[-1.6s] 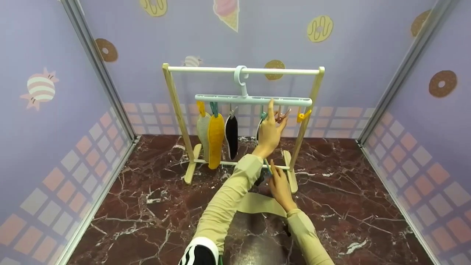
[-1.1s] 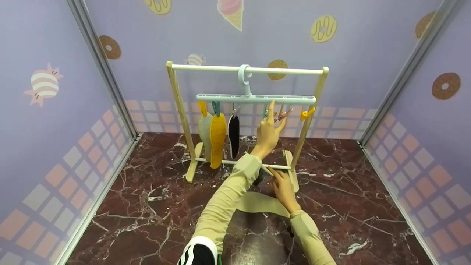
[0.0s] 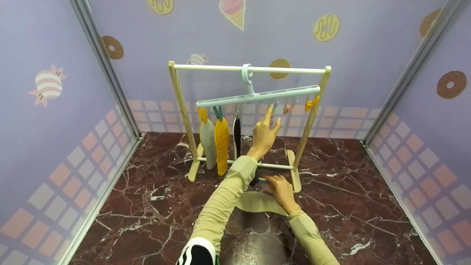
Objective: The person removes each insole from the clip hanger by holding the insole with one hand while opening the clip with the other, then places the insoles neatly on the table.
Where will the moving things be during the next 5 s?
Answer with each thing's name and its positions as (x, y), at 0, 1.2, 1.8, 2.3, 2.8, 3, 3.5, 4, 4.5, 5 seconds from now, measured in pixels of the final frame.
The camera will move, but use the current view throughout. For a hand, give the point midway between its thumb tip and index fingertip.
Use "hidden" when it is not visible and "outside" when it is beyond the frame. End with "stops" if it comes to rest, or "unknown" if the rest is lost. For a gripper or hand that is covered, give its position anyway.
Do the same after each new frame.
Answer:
pale green insole with blue edge: (265, 180) (264, 190) (265, 193) (264, 196) (264, 199) (264, 200) stops
left hand: (273, 109) (266, 112) (265, 112) (261, 113) (259, 113) (258, 113) (254, 113) (244, 108) (243, 107) (249, 109)
right hand: (264, 177) (261, 185) (264, 187) (264, 191) (264, 197) (264, 199) (264, 203) (263, 202) (263, 200) (263, 195)

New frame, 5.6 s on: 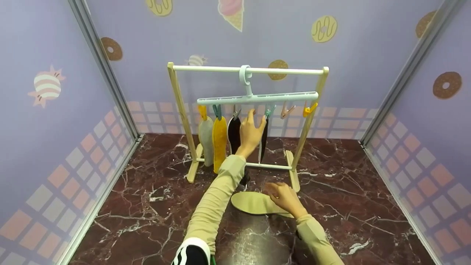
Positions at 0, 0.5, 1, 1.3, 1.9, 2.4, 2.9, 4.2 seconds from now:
left hand: (257, 110) (261, 111) (265, 110) stops
right hand: (265, 186) (265, 175) (266, 161) (267, 153) (269, 147) (268, 144) (263, 144) (262, 140)

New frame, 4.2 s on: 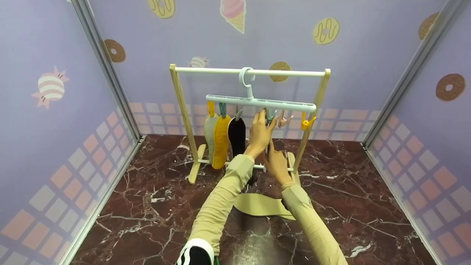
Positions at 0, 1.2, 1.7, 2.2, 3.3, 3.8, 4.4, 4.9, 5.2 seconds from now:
black insole with white underside: (269, 144) (269, 147) (268, 147) (271, 147) (273, 148) (274, 151) (274, 154) (273, 158) (271, 162)
right hand: (264, 142) (266, 144) (267, 146) (269, 149) (272, 154) (272, 156) (272, 158) (272, 161) (272, 164)

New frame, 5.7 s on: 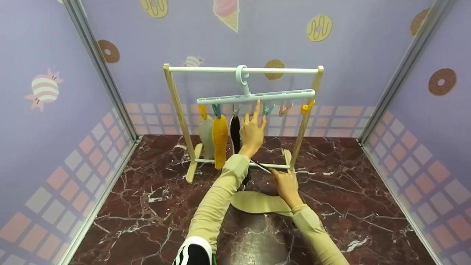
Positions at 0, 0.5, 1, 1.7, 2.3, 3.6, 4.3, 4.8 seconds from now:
black insole with white underside: (265, 169) (264, 176) (265, 181) (265, 189) (265, 194) (263, 198) stops
right hand: (269, 169) (267, 175) (265, 180) (266, 188) (266, 192) (262, 200) stops

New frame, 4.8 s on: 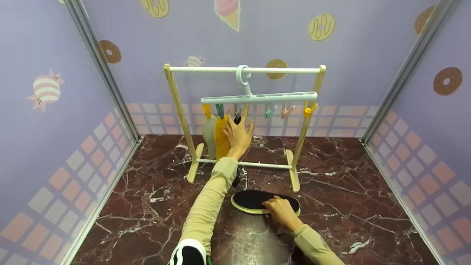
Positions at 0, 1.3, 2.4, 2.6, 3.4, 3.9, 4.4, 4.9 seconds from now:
black insole with white underside: (238, 121) (238, 121) (238, 121) (238, 121) (238, 121) (242, 147) (247, 146) (249, 146)
left hand: (248, 110) (234, 109) (234, 110) (234, 110) (232, 112) (232, 112) (234, 112) (235, 112)
right hand: (263, 202) (263, 202) (259, 189) (258, 181) (255, 167) (248, 160) (248, 155) (249, 150)

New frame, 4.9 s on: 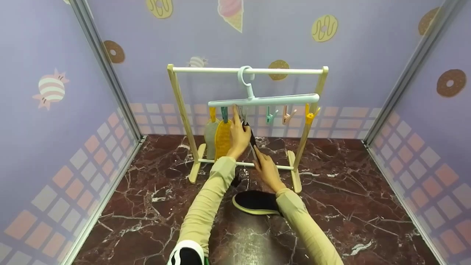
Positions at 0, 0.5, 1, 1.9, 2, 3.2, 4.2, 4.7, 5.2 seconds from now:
black insole with white underside: (253, 145) (253, 145) (253, 147) (251, 150) (252, 150) (251, 154) (251, 157) stops
right hand: (251, 150) (251, 148) (251, 149) (251, 151) (251, 150) (251, 152) (252, 157) (254, 158) (256, 160)

